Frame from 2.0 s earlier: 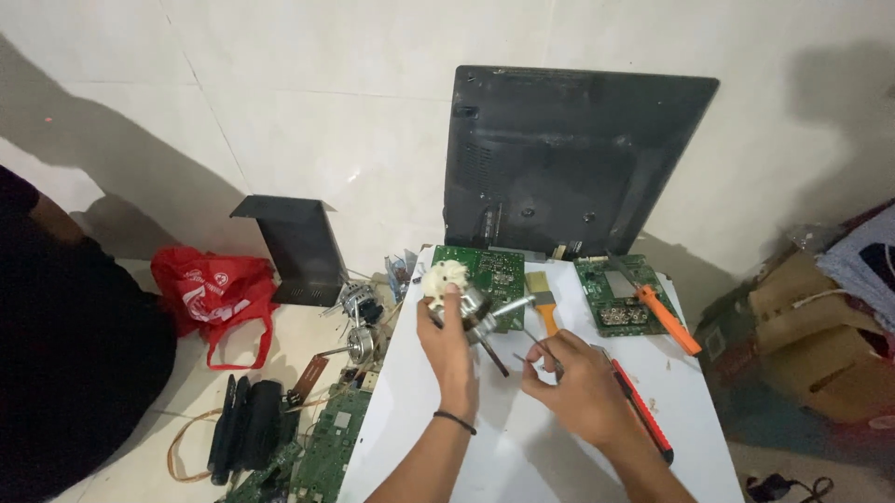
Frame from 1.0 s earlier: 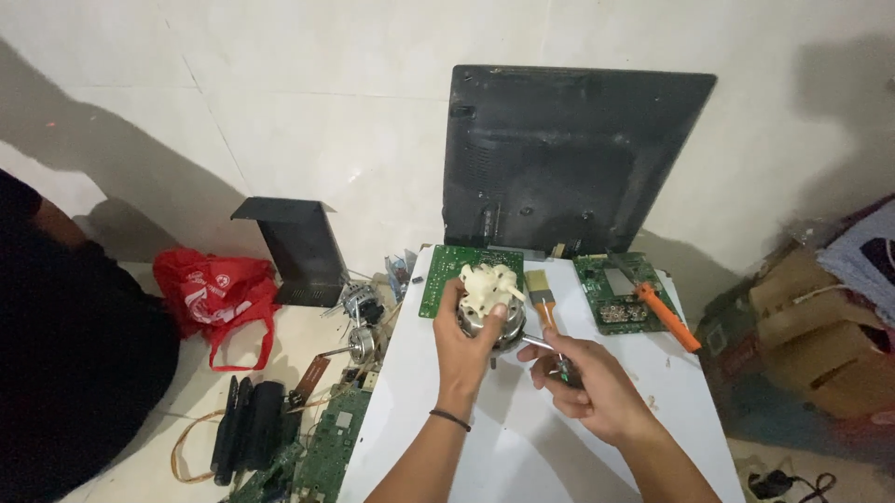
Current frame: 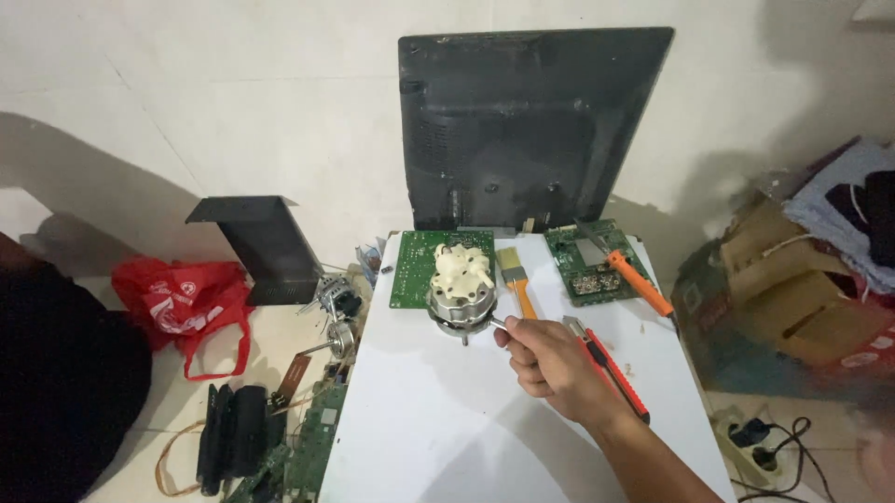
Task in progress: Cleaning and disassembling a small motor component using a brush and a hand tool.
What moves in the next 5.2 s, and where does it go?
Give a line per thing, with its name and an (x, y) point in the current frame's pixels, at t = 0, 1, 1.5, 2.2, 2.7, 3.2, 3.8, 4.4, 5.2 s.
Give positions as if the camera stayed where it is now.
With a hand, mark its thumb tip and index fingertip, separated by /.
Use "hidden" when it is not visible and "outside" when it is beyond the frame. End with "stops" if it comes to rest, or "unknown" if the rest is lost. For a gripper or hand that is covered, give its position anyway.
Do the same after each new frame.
small metal motor with cream plastic gearbox: (461, 291) (461, 291) (461, 291) (458, 284) (443, 292) stops
screwdriver with green and black handle: (506, 328) (509, 330) (510, 329) (513, 338) (495, 333) (490, 338) stops
right hand: (513, 320)/(503, 344) (518, 325)/(505, 347) (522, 324)/(509, 345) (492, 345)/(498, 365) (505, 341)/(484, 341) (499, 346)/(476, 351) (503, 337)/(475, 350) (500, 338)/(482, 357) (497, 342)/(478, 362)

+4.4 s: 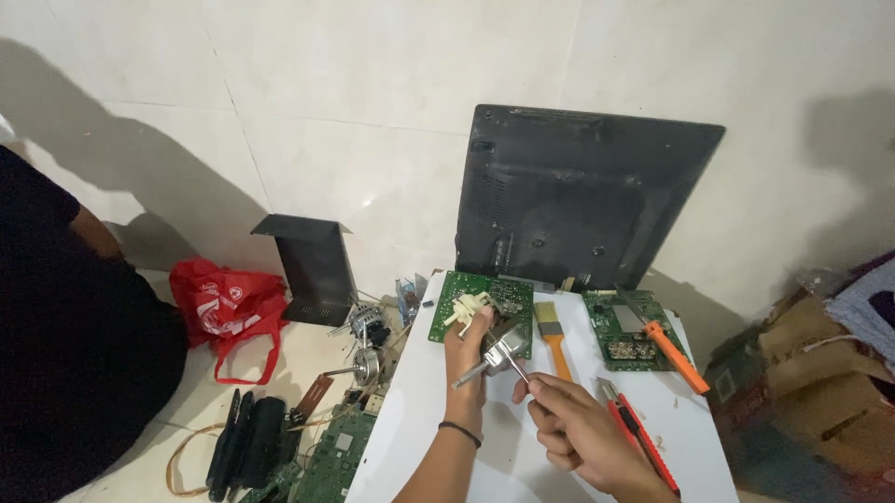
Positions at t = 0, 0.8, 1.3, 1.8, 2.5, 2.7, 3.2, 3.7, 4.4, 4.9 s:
screwdriver with green and black handle: (529, 381) (528, 385) (526, 381) (546, 401) (535, 380) (539, 382) (534, 381) (545, 376) (542, 375) (548, 379)
left hand: (484, 312)/(490, 323) (486, 315)/(494, 323) (492, 317)/(497, 326) (503, 325)/(504, 323) (511, 322)/(501, 323) (500, 318)/(493, 326) (487, 318)/(482, 326) (481, 316)/(476, 317) (471, 319)/(473, 318) (479, 317)/(474, 318)
right hand: (538, 382)/(517, 399) (534, 386)/(512, 402) (534, 408)/(528, 395) (541, 389)/(526, 403) (538, 391)/(547, 385) (552, 403)/(539, 399) (550, 407)/(532, 383) (552, 395)/(553, 376) (547, 389)/(547, 374) (545, 392)/(552, 376)

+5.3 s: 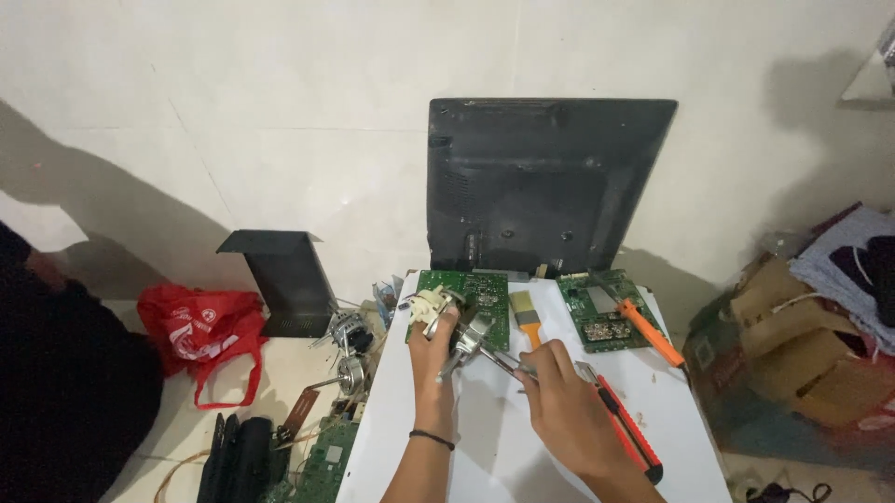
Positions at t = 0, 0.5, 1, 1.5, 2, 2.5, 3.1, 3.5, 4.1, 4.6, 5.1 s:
small metal motor with cream plastic gearbox: (453, 320) (456, 324) (455, 327) (455, 325) (454, 324) (453, 322) (456, 325) (473, 334) (449, 326) stops
left hand: (448, 313)/(450, 320) (452, 314)/(440, 316) (452, 316)/(449, 314) (455, 314)/(452, 317) (454, 311)/(455, 311) (449, 314)/(452, 318) (455, 314)/(452, 312) (477, 321)/(473, 322) (439, 312)/(449, 316) stops
right hand: (520, 379)/(529, 361) (524, 377)/(531, 346) (529, 382)/(524, 367) (527, 380)/(535, 364) (521, 381)/(529, 342) (530, 376)/(526, 363) (524, 378)/(530, 344) (520, 377)/(521, 353) (523, 378)/(511, 364) stops

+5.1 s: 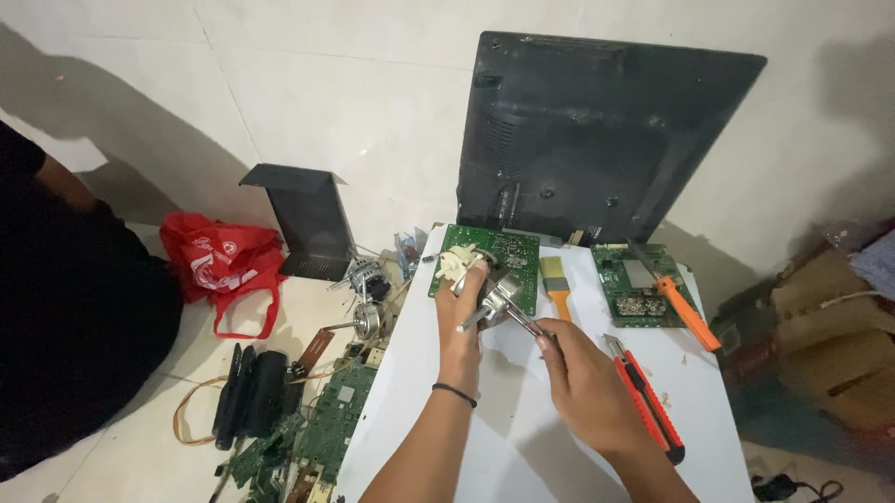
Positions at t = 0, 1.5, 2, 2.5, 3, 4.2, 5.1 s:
small metal motor with cream plastic gearbox: (481, 281) (487, 282) (520, 305) (523, 304) (507, 297) (502, 294) (515, 278)
screwdriver with green and black handle: (543, 334) (579, 328) (578, 356) (586, 350) (589, 335) (569, 344) (584, 334)
left hand: (476, 267)/(483, 266) (482, 263)/(467, 273) (537, 294)/(521, 293) (539, 288)/(521, 292) (509, 272)/(501, 290) (503, 272)/(503, 287) (504, 270)/(503, 267)
right hand: (544, 347)/(540, 330) (575, 341)/(584, 320) (542, 346)/(546, 313) (546, 343)/(551, 318) (564, 328)/(556, 312) (568, 352)/(560, 352) (569, 328)/(566, 312)

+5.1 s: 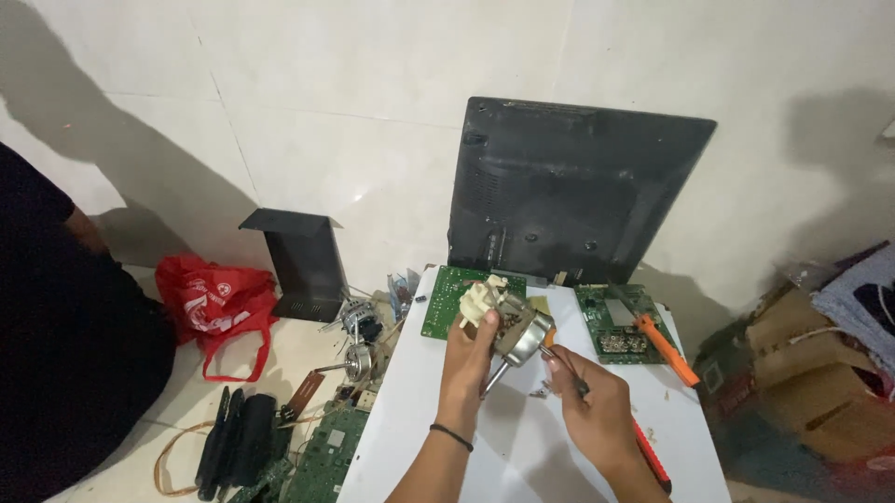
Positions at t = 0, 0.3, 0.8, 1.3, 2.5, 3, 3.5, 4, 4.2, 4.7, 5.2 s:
small metal motor with cream plastic gearbox: (503, 321) (503, 325) (458, 328) (462, 327) (468, 325) (471, 326) (471, 326) (479, 324) (486, 324) stops
screwdriver with green and black handle: (569, 374) (556, 372) (526, 372) (513, 376) (516, 387) (530, 397) (532, 399) (519, 388) (520, 380) (534, 372) (528, 378)
left hand: (493, 314)/(492, 310) (490, 310)/(476, 290) (436, 313)/(443, 305) (448, 309)/(444, 298) (458, 310)/(456, 299) (462, 310)/(455, 297) (463, 311)/(456, 300) (480, 312)/(460, 297) (496, 318)/(465, 297) (500, 311)/(456, 300) (496, 315)/(468, 302)
right hand: (554, 369)/(552, 353) (557, 392)/(551, 353) (537, 384)/(522, 365) (522, 387)/(499, 402) (519, 384)/(497, 406) (515, 393)/(494, 387) (516, 396)/(511, 371) (523, 387)/(497, 395) (524, 393)/(514, 405) (544, 403)/(542, 374) (532, 378)/(511, 393)

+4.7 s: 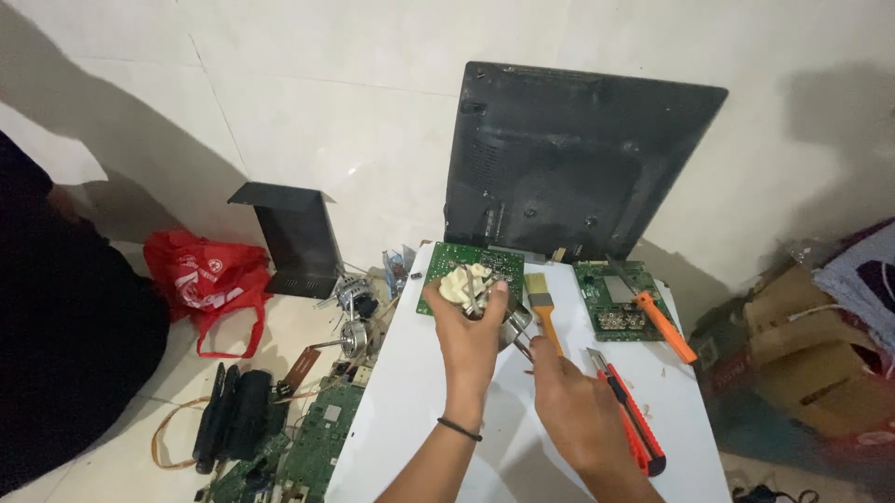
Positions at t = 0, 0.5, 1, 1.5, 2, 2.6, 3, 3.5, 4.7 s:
small metal motor with cream plastic gearbox: (487, 303) (488, 303) (483, 302) (483, 302) (471, 300) stops
screwdriver with green and black handle: (534, 349) (528, 355) (544, 384) (531, 357) (527, 369) (545, 355) (547, 353) (558, 356) (546, 347)
left hand: (501, 287)/(455, 276) (496, 292)/(467, 278) (489, 288)/(455, 276) (488, 287)/(458, 279) (478, 284)/(451, 283) (477, 288)/(440, 283) (478, 292)/(443, 279) (481, 297)/(449, 282) (473, 289)/(444, 281)
right hand: (545, 380)/(542, 351) (533, 356)/(511, 370) (535, 357)/(504, 356) (543, 365)/(524, 370) (531, 375)/(500, 371) (546, 370)/(546, 345) (543, 365)/(548, 346) (553, 366)/(561, 343) (532, 362)/(544, 337)

